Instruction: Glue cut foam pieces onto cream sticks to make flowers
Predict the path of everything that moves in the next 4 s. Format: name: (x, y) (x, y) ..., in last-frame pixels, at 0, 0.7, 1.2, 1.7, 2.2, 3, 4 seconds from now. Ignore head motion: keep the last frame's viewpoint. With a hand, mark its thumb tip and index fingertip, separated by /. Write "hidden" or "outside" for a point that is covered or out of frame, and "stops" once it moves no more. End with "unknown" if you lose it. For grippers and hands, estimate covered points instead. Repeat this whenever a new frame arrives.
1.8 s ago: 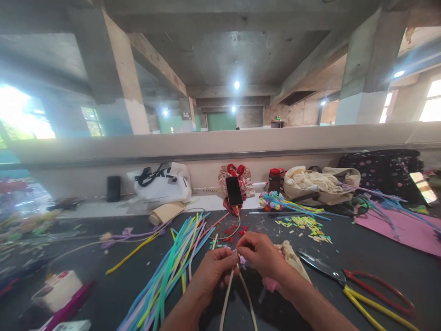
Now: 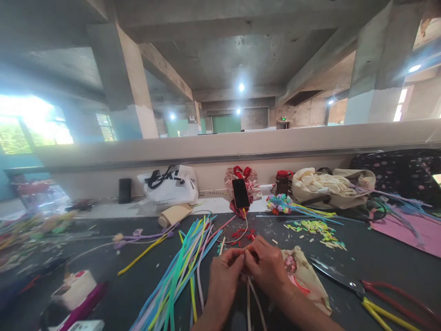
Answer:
cream pipe cleaner stick: (248, 303) (243, 304) (238, 297) (231, 299) (239, 301) (238, 292) hidden
left hand: (248, 257)/(249, 258) (242, 250)/(243, 251) (238, 245)/(238, 252) (245, 253)/(242, 266) (247, 253)/(244, 267) (236, 244)/(234, 251) (241, 249)/(241, 254)
right hand: (248, 250)/(248, 259) (239, 267)/(234, 261) (244, 248)/(236, 253) (241, 254)/(237, 255) (243, 251)/(242, 255) (234, 263)/(238, 269) (238, 256)/(245, 267)

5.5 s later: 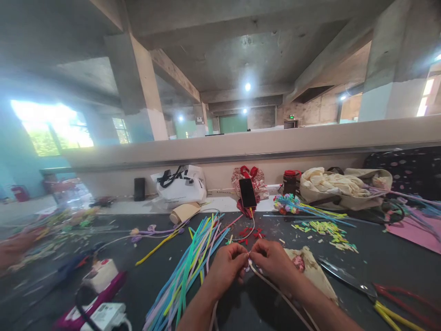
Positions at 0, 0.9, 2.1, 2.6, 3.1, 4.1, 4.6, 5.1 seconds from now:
cream pipe cleaner stick: (215, 313) hidden (236, 292) (230, 304) (237, 303) (250, 292) (263, 296) (265, 288)
left hand: (251, 255)/(249, 260) (247, 245)/(249, 248) (246, 248)/(240, 242) (254, 264)/(247, 262) (252, 258)/(247, 263) (245, 245)/(245, 252) (245, 246)/(241, 252) (244, 245)/(240, 254)
right hand: (253, 255)/(255, 262) (253, 248)/(254, 257) (244, 247)/(244, 255) (254, 258)/(252, 261) (251, 253)/(248, 257) (243, 263)/(248, 269) (249, 268)/(252, 271) (245, 249)/(243, 265)

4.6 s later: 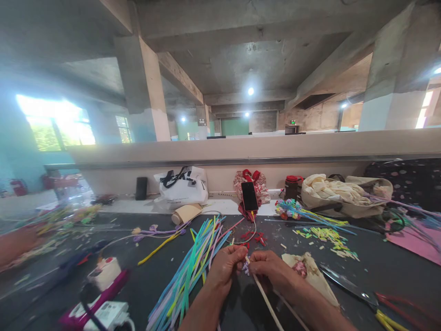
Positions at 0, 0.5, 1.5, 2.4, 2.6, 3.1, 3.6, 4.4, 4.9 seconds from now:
cream pipe cleaner stick: (266, 300) (268, 292) (255, 290) (267, 304) stops
cream pipe cleaner stick: hidden hidden hidden (223, 291) (219, 298) (242, 292) (236, 301) (235, 301) (228, 297)
left hand: (248, 249)/(244, 255) (248, 248)/(243, 257) (250, 249)/(248, 262) (230, 249)/(227, 256) (229, 267)/(228, 272) (255, 272)/(252, 275) (258, 266)/(253, 272) (256, 262)/(251, 267) (253, 253)/(249, 256)
right hand: (252, 271)/(256, 275) (248, 252)/(246, 269) (252, 246)/(256, 264) (261, 261)/(262, 269) (261, 267)/(261, 273) (261, 237)/(260, 247) (259, 242)/(260, 247) (262, 256)/(259, 263) (253, 255)/(254, 264)

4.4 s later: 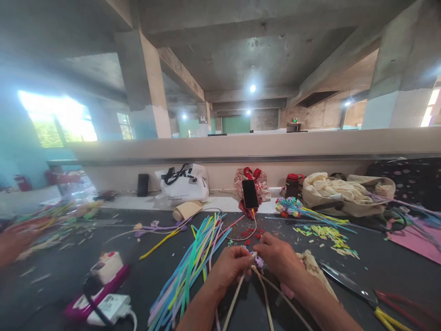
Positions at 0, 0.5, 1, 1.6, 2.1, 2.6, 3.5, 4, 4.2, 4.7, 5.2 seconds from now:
cream pipe cleaner stick: (235, 296) (228, 292) (229, 293) (231, 290) (225, 291) (229, 296) (220, 307) (216, 308) (220, 302) (225, 307) (224, 312)
left hand: (256, 258)/(251, 264) (253, 250)/(249, 252) (253, 250)/(251, 254) (254, 250)/(251, 256) (251, 252)/(247, 260) (253, 255)/(252, 265) (254, 255)/(252, 256) (254, 259)/(250, 267) (256, 265)/(252, 271) (254, 261)/(253, 265) (253, 256)/(249, 260)
right hand: (262, 253)/(258, 259) (253, 251)/(254, 260) (253, 253)/(247, 257) (256, 257)/(250, 257) (250, 258)/(244, 250) (250, 260)/(249, 257) (253, 261)/(254, 264) (256, 259)/(256, 264) (259, 263)/(256, 267) (259, 258)/(254, 261) (255, 251)/(249, 253)

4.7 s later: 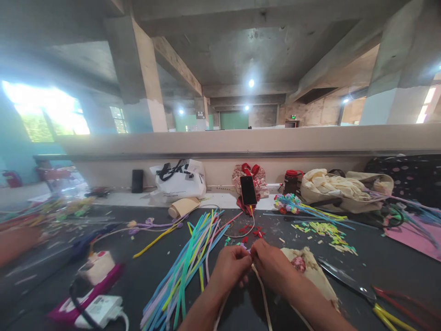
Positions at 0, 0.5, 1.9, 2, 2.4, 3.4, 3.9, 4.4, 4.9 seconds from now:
cream pipe cleaner stick: (222, 307) (221, 313) (219, 322) (221, 323) (228, 313) (224, 309) (230, 305) (232, 301) (228, 307)
left hand: (253, 259)/(251, 264) (251, 254)/(247, 259) (253, 257)/(252, 267) (254, 257)/(252, 266) (255, 255)/(253, 263) (259, 257)/(253, 264) (257, 248)/(252, 258) (260, 253)/(256, 261) (259, 254)/(256, 261)
right hand: (258, 256)/(252, 259) (254, 250)/(248, 251) (260, 256)/(254, 260) (260, 256)/(254, 259) (261, 251)/(257, 255) (254, 254)/(253, 251) (264, 239)/(258, 238) (262, 238)/(260, 243) (257, 248)/(253, 247)

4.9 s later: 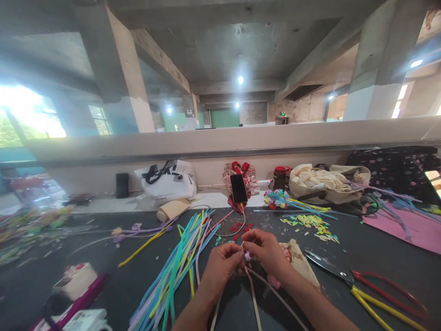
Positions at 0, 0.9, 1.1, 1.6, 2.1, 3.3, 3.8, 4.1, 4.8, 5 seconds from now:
cream pipe cleaner stick: (279, 296) (279, 296) (279, 296) (279, 296) (279, 296) (279, 296) (279, 296) (259, 297) (211, 299) (207, 301)
cream pipe cleaner stick: (254, 298) (254, 298) (254, 298) (254, 298) (254, 298) (265, 296) (212, 301) (206, 300) (212, 311) (208, 308)
cream pipe cleaner stick: (217, 306) (220, 310) (220, 308) (221, 301) (225, 294) (211, 284) (201, 304) (211, 289) (205, 306) (205, 302)
left hand: (247, 251)/(245, 258) (247, 256)/(247, 261) (248, 255)/(247, 261) (250, 253)/(248, 261) (250, 254)/(249, 262) (224, 235)/(227, 237) (234, 242)/(233, 248) (231, 239)/(228, 243) (239, 246)/(238, 247) (232, 240)/(233, 241)
right hand: (246, 245)/(242, 245) (245, 248)/(244, 256) (246, 247)/(244, 254) (247, 239)/(247, 249) (245, 244)/(245, 248) (251, 261)/(250, 266) (237, 237)/(235, 242) unknown

